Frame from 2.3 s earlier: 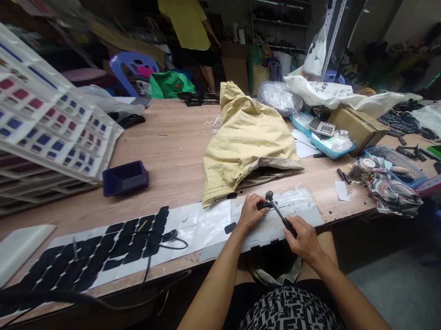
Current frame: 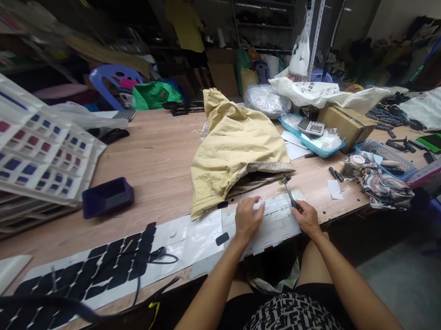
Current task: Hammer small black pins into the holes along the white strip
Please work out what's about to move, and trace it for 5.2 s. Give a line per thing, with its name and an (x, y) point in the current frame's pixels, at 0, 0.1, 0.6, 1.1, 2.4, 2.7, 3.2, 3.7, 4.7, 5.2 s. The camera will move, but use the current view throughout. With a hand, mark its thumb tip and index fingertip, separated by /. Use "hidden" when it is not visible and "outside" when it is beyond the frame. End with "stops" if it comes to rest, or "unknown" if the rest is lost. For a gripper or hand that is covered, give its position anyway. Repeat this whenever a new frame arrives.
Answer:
small hammer with black grip: (291, 196) (291, 195) (291, 195) (291, 196) (276, 216) (285, 202) (292, 196) (291, 196) stops
small black plastic piece: hidden hidden hidden (260, 208) (258, 208) (259, 208) (269, 247) hidden hidden hidden
left hand: (263, 205)/(262, 200) (257, 186)/(256, 184) (258, 177)/(255, 178) (260, 211)/(260, 207) (259, 211)/(259, 207) (259, 212)/(259, 208) (268, 247)/(269, 243) (266, 194)/(266, 194) (260, 213)/(259, 208) (261, 211)/(260, 207)
right hand: (293, 208)/(291, 204) (293, 208)/(291, 205) (294, 208)/(292, 205) (294, 208)/(292, 205) (285, 229)/(280, 222) (291, 216)/(288, 210) (294, 209)/(293, 204) stops

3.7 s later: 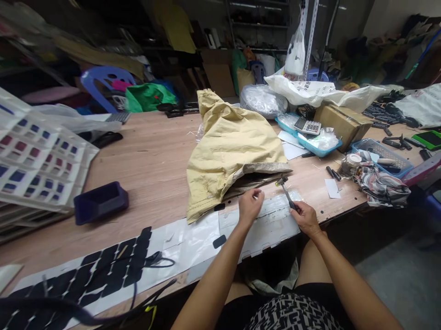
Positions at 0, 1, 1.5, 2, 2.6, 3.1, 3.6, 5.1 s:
small hammer with black grip: (288, 196) (288, 197) (286, 199) (271, 219) (274, 215) (291, 195) stops
small black plastic piece: hidden (257, 211) (256, 210) (254, 210) (256, 209) (257, 210) (274, 257) hidden
left hand: (263, 195)/(263, 195) (257, 214)/(256, 209) (258, 212)/(257, 208) (256, 212)/(255, 208) (257, 212)/(256, 209) (257, 212)/(256, 209) (271, 257)/(272, 253) (235, 203)/(237, 199)
right hand: (292, 210)/(290, 206) (292, 209)/(290, 205) (290, 212)/(288, 207) (280, 230)/(276, 224) (282, 229)/(278, 223) (293, 207)/(291, 202) stops

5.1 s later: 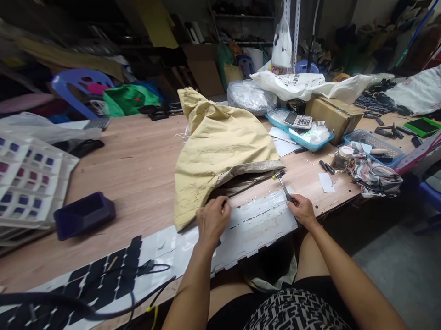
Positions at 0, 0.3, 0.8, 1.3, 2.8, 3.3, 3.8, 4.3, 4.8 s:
small hammer with black grip: (285, 190) (285, 190) (286, 189) (271, 215) (281, 198) (281, 198) (283, 197) (282, 197) (279, 203)
small black plastic piece: hidden (258, 206) (257, 206) (252, 209) (282, 268) hidden hidden hidden hidden
left hand: (228, 203)/(230, 199) (252, 215)/(255, 211) (256, 211)/(255, 207) (255, 211)/(254, 207) (279, 268)/(281, 266) (262, 213)/(263, 210) (249, 176)/(245, 180) (255, 210)/(253, 209) (255, 211)/(254, 208)
right hand: (288, 202)/(286, 198) (288, 201)/(286, 198) (288, 201)/(286, 197) (281, 225)/(275, 218) (287, 210)/(285, 206) (286, 210)/(284, 206) (287, 211)/(285, 207) (287, 210)/(285, 206) (284, 216)/(281, 211)

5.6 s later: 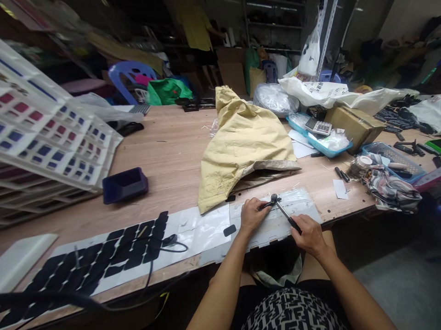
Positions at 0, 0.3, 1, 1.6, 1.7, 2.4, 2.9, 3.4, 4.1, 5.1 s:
small hammer with black grip: (285, 214) (296, 198) (301, 193) (301, 193) (301, 193) (301, 194) (302, 193) (282, 215) (284, 215) (302, 190)
small black plastic piece: (269, 204) (270, 203) (283, 259) hidden hidden hidden hidden hidden hidden hidden
small black plastic piece: hidden hidden hidden hidden hidden (268, 207) (269, 206) (264, 205) (266, 205) (281, 251)
left hand: (269, 206)/(269, 203) (269, 207)/(268, 204) (281, 264)/(282, 258) (262, 173)/(259, 177) (262, 172)/(257, 175) (267, 210)/(265, 209) (269, 208)/(268, 205) (269, 208)/(268, 205) (269, 207)/(268, 205) (278, 257)/(281, 253)
right hand: (295, 226)/(291, 218) (301, 212)/(298, 206) (303, 206)/(301, 201) (303, 206)/(301, 202) (303, 206)/(301, 202) (304, 206)/(301, 203) (304, 207)/(302, 202) (290, 228)/(286, 222) (294, 227)/(290, 222) (302, 201)/(301, 198)

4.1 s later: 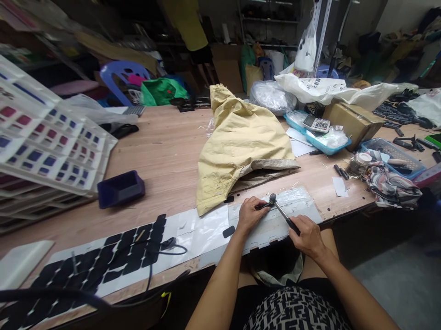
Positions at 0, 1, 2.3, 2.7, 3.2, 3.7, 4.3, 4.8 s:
small hammer with black grip: (283, 214) (301, 188) (299, 189) (299, 189) (300, 189) (286, 207) (283, 214) (293, 199)
small black plastic piece: (265, 204) (281, 251) hidden hidden hidden hidden hidden hidden
left hand: (268, 207)/(267, 204) (279, 256)/(281, 252) (244, 179)/(239, 182) (250, 177)/(244, 179) (270, 208)/(268, 204) stops
right hand: (293, 226)/(289, 221) (302, 200)/(300, 196) (302, 201)/(299, 198) (302, 201)/(299, 198) (302, 201)/(300, 198) (294, 219)/(290, 213) (293, 225)/(288, 218) (298, 212)/(295, 206)

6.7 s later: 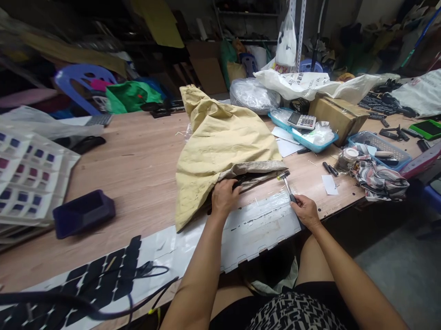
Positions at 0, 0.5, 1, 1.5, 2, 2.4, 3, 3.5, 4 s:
small hammer with black grip: (289, 189) (290, 190) (283, 202) (268, 225) (273, 220) (289, 190) stops
small black plastic piece: (237, 183) (259, 212) (258, 210) (256, 210) (256, 212) (258, 210) (282, 269) hidden hidden
left hand: (241, 187)/(239, 183) (258, 216)/(257, 210) (255, 215)/(254, 212) (255, 216)/(253, 214) (255, 215)/(254, 212) (257, 213)/(255, 211) (281, 275)/(279, 276) (254, 195)/(256, 194) (245, 172)/(245, 177)
right hand: (292, 202)/(290, 199) (292, 202)/(290, 199) (288, 216)/(286, 210) (279, 236)/(274, 231) (282, 231)/(277, 225) (290, 199)/(288, 196) stops

